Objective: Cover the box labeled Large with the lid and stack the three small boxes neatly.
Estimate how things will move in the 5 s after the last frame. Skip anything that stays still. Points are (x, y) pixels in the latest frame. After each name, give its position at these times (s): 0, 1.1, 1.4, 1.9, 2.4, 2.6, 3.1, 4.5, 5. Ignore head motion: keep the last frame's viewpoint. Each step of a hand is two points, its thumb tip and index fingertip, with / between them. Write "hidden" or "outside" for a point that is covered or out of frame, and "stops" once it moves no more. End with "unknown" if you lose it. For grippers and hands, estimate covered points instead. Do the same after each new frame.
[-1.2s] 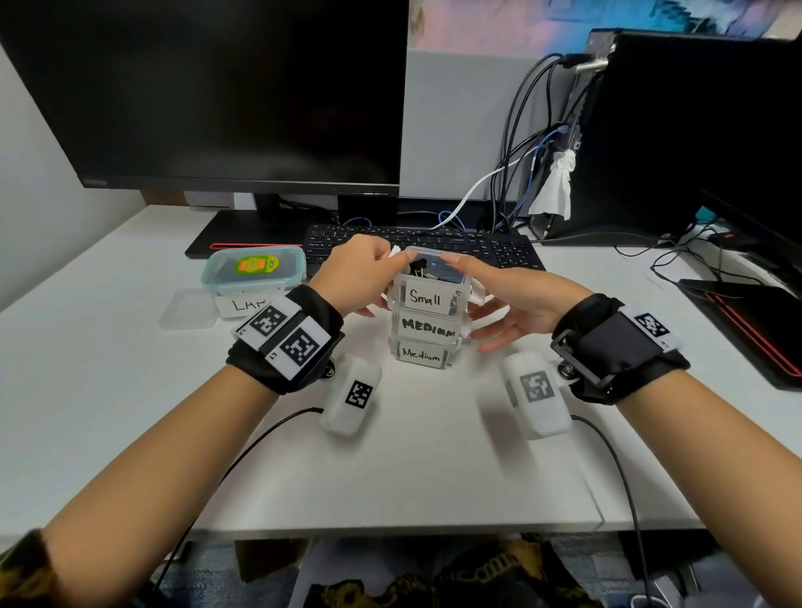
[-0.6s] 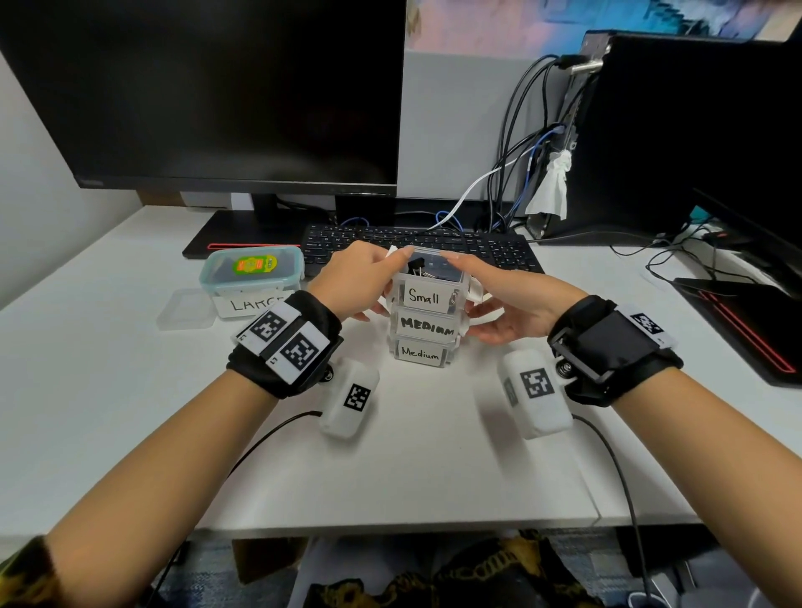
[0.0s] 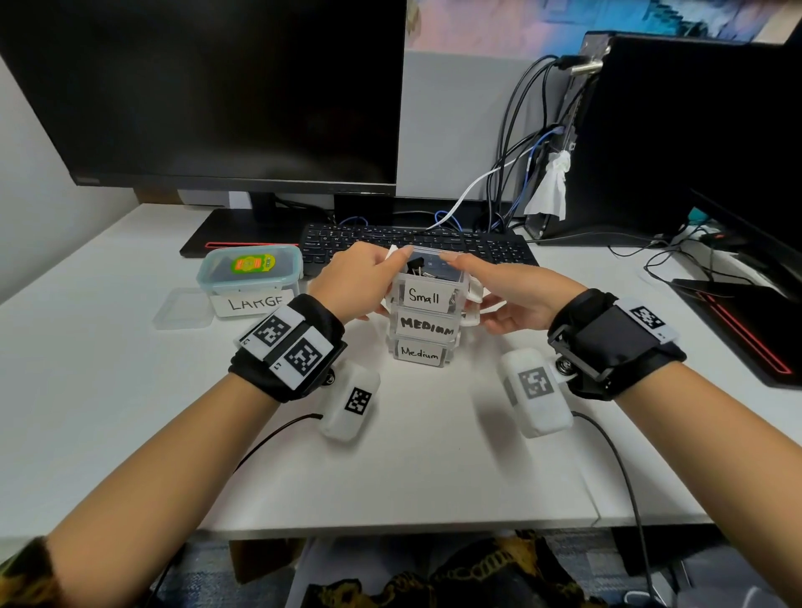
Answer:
clear plastic lid: (184, 308) (184, 308) (184, 308) hidden hidden hidden hidden (383, 230) (379, 248)
stack of three small clear labeled boxes: (427, 312) (434, 309) (378, 303) stops
left hand: (410, 241)/(402, 282) (413, 244)/(394, 273) (390, 255)/(374, 284) (229, 245)/(218, 251) (214, 322)/(193, 287) (209, 327)/(192, 286) (208, 337)/(166, 317) (379, 214)/(378, 217) (369, 228)/(352, 244)
right hand: (442, 252)/(447, 296) (445, 248)/(479, 265) (451, 240)/(472, 248) (377, 249)/(383, 247) (359, 247)/(361, 248) (359, 251)/(360, 250) (359, 248)/(359, 250) (400, 208)/(415, 246) (397, 230)/(417, 278)

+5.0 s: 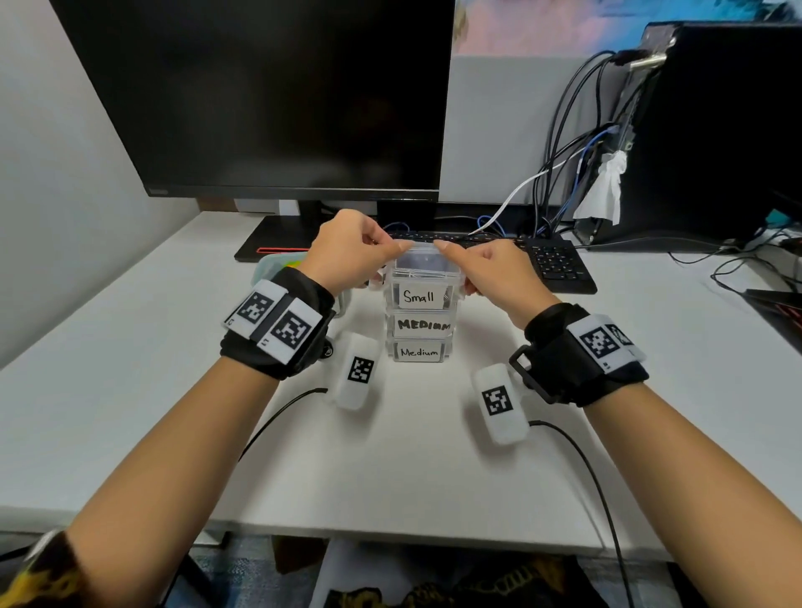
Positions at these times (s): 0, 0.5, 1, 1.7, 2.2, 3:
clear plastic lid: (422, 257) (420, 259) (419, 259) (418, 259) (414, 259) (369, 231)
stack of three small clear labeled boxes: (421, 310) (421, 309) (421, 309) (420, 308) (420, 307) (382, 277)
left hand: (412, 236)/(395, 252) (409, 243)/(384, 271) (405, 245)/(378, 294) (404, 243)/(381, 280) (399, 236)/(374, 280) (336, 280)/(336, 260)
right hand: (440, 237)/(459, 286) (438, 243)/(466, 279) (437, 244)/(461, 300) (439, 240)/(474, 286) (445, 237)/(474, 266) (368, 242)/(365, 213)

